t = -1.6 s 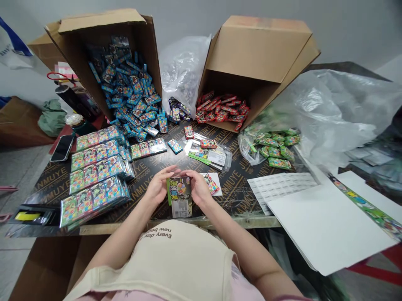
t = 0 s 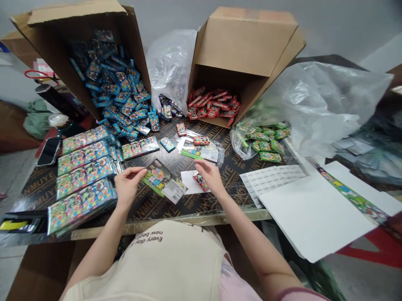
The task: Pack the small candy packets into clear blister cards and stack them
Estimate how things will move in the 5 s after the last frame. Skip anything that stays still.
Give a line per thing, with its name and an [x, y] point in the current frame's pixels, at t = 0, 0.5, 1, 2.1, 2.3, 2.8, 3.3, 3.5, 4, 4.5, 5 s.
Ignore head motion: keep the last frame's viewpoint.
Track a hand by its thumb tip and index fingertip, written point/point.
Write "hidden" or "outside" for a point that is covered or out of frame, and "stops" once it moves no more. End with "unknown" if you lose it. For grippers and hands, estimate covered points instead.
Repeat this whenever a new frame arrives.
clear blister card sleeve with green label: [164, 181] [172, 194] [158, 178] [149, 174] [149, 174] [151, 175] [158, 172] [156, 168] [152, 173] stops
blue candy packet: [167, 144] [167, 144] [167, 144] [166, 138] [159, 161] [172, 162] [176, 167] [172, 160] hidden hidden hidden
left hand: [146, 170]/[144, 168] [163, 180]/[161, 176] [147, 176]/[139, 163] [172, 166]/[166, 155] [158, 154]/[161, 157] [170, 169]/[167, 155] [170, 180]/[168, 151] [170, 177]/[164, 149] [171, 179]/[170, 157] stops
right hand: [196, 164]/[193, 160] [172, 171]/[170, 170] [199, 179]/[199, 165] [169, 145]/[168, 142] [166, 157]/[166, 154] [176, 169]/[174, 152] [177, 178]/[178, 157] [175, 172]/[179, 153] [176, 137]/[179, 122] [163, 106]/[163, 103] [171, 127]/[166, 117]

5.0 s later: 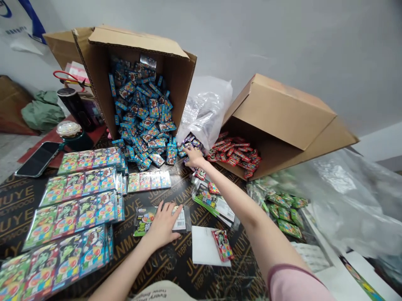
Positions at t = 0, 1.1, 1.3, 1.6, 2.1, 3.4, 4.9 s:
clear blister card sleeve with green label: [161, 220] [161, 220] [155, 230] [156, 221] [160, 224] [170, 232] [158, 238]
purple candy packet: hidden [191, 245] [195, 248] [204, 238] [196, 243] hidden hidden
red candy packet: [214, 188] [214, 188] [214, 188] [214, 188] [214, 188] [214, 188] [198, 186]
left hand: [180, 235]/[183, 206] [196, 257]/[193, 245] [198, 252]/[192, 245] [180, 251]/[180, 217] [169, 248]/[181, 214] [180, 251]/[179, 210] [183, 241]/[185, 225]
right hand: [186, 163]/[183, 151] [200, 253]/[193, 227] [197, 278]/[204, 227] [200, 251]/[205, 222] [193, 260]/[196, 220] [200, 252]/[201, 222] [201, 199]/[202, 188]

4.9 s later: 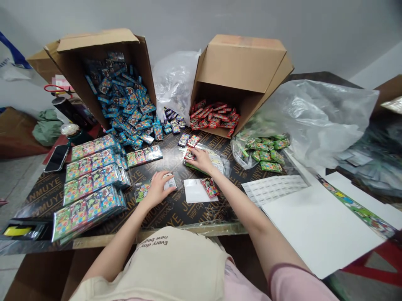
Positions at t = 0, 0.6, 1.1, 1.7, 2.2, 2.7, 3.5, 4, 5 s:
clear blister card sleeve with green label: [155, 188] [152, 189] [158, 186] [157, 184] [157, 184] [157, 184] [154, 186] [156, 184] [171, 185]
red candy packet: [190, 154] [176, 183] [180, 185] hidden hidden hidden hidden hidden hidden
green candy packet: hidden hidden hidden hidden hidden [204, 168] [183, 182] [173, 188] hidden
left hand: [174, 187]/[175, 177] [173, 176]/[175, 182] [166, 197]/[165, 169] [169, 189]/[165, 169] [170, 188]/[167, 172] [183, 181]/[181, 171] [179, 180]/[179, 180] [177, 183]/[181, 182] [167, 177]/[164, 170]
right hand: [187, 159]/[188, 151] [178, 191]/[176, 171] [181, 194]/[176, 174] [204, 151]/[207, 142] [241, 153]/[243, 149] [207, 167]/[208, 158] [181, 191]/[182, 172] [176, 200]/[176, 170] [181, 160]/[186, 151]

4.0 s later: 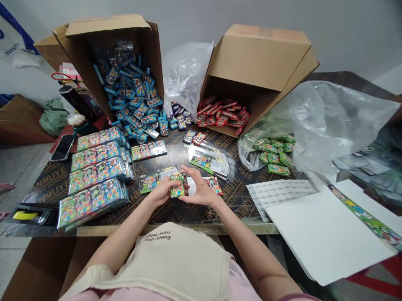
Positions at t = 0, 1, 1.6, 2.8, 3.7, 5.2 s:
clear blister card sleeve with green label: [160, 180] [174, 181] [180, 199] [183, 202] stops
red candy packet: [214, 185] [214, 185] [214, 185] [212, 184] [196, 177] [178, 176]
left hand: [182, 180]/[185, 179] [172, 173]/[169, 166] [172, 176]/[173, 174] [179, 186]/[184, 186] [177, 187]/[177, 188] [177, 186]/[178, 187]
right hand: [180, 197]/[182, 166] [187, 157]/[192, 148] [186, 175]/[189, 165] [208, 184]/[212, 170] [193, 178]/[194, 172] [190, 174]/[190, 171]

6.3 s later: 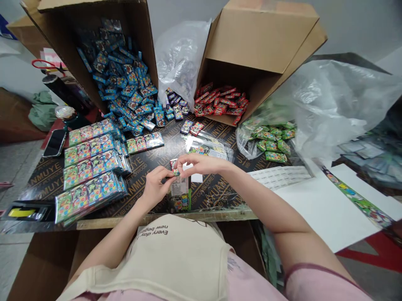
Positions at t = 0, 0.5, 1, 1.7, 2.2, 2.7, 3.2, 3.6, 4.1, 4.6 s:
clear blister card sleeve with green label: [180, 193] [179, 193] [170, 189] [159, 185] [173, 191] [171, 194] [173, 195] [175, 195] stops
left hand: [175, 176]/[176, 178] [181, 176]/[174, 180] [163, 173]/[160, 172] [176, 193]/[179, 182] [173, 174]/[172, 170] [173, 174]/[173, 173] [173, 178]/[172, 177] [173, 183]/[172, 182] [173, 186]/[174, 187] [174, 182]/[178, 183]
right hand: [182, 175]/[183, 175] [179, 174]/[182, 173] [191, 159]/[191, 154] [195, 163]/[193, 161] [195, 164]/[193, 167] [179, 170]/[181, 156] [181, 173]/[182, 161] [183, 178]/[182, 165] [184, 180]/[183, 169] [189, 164]/[190, 165]

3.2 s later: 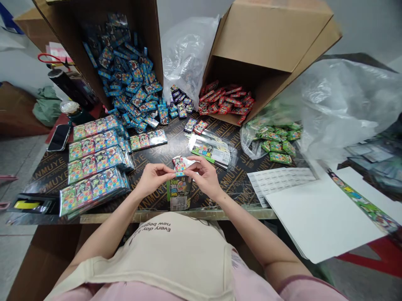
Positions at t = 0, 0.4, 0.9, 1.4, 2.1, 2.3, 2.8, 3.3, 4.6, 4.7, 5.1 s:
clear blister card sleeve with green label: [180, 191] [182, 191] [185, 191] [183, 191] [175, 193] [176, 191] [174, 172] [155, 143] [149, 135] stops
clear blister card sleeve with green label: [211, 153] [211, 153] [211, 153] [211, 153] [211, 153] [211, 153] [211, 153] [211, 153] [182, 174] [179, 180] [177, 182]
left hand: [177, 175]/[176, 175] [178, 181]/[176, 180] [177, 184]/[178, 185] [178, 180]/[182, 181] [182, 178]/[176, 178] [185, 192]/[183, 178] [169, 178]/[178, 162] [164, 153]/[161, 134] [183, 161]/[197, 159] [184, 168]/[195, 165] [182, 180]/[191, 168]
right hand: [185, 171]/[186, 159] [187, 175]/[186, 163] [188, 178]/[187, 167] [194, 162]/[195, 163] [176, 173]/[181, 170] [184, 165]/[184, 163] [193, 175]/[196, 157] [207, 162]/[209, 155] [190, 167]/[198, 168] [190, 167]/[197, 159] [187, 171]/[192, 167]

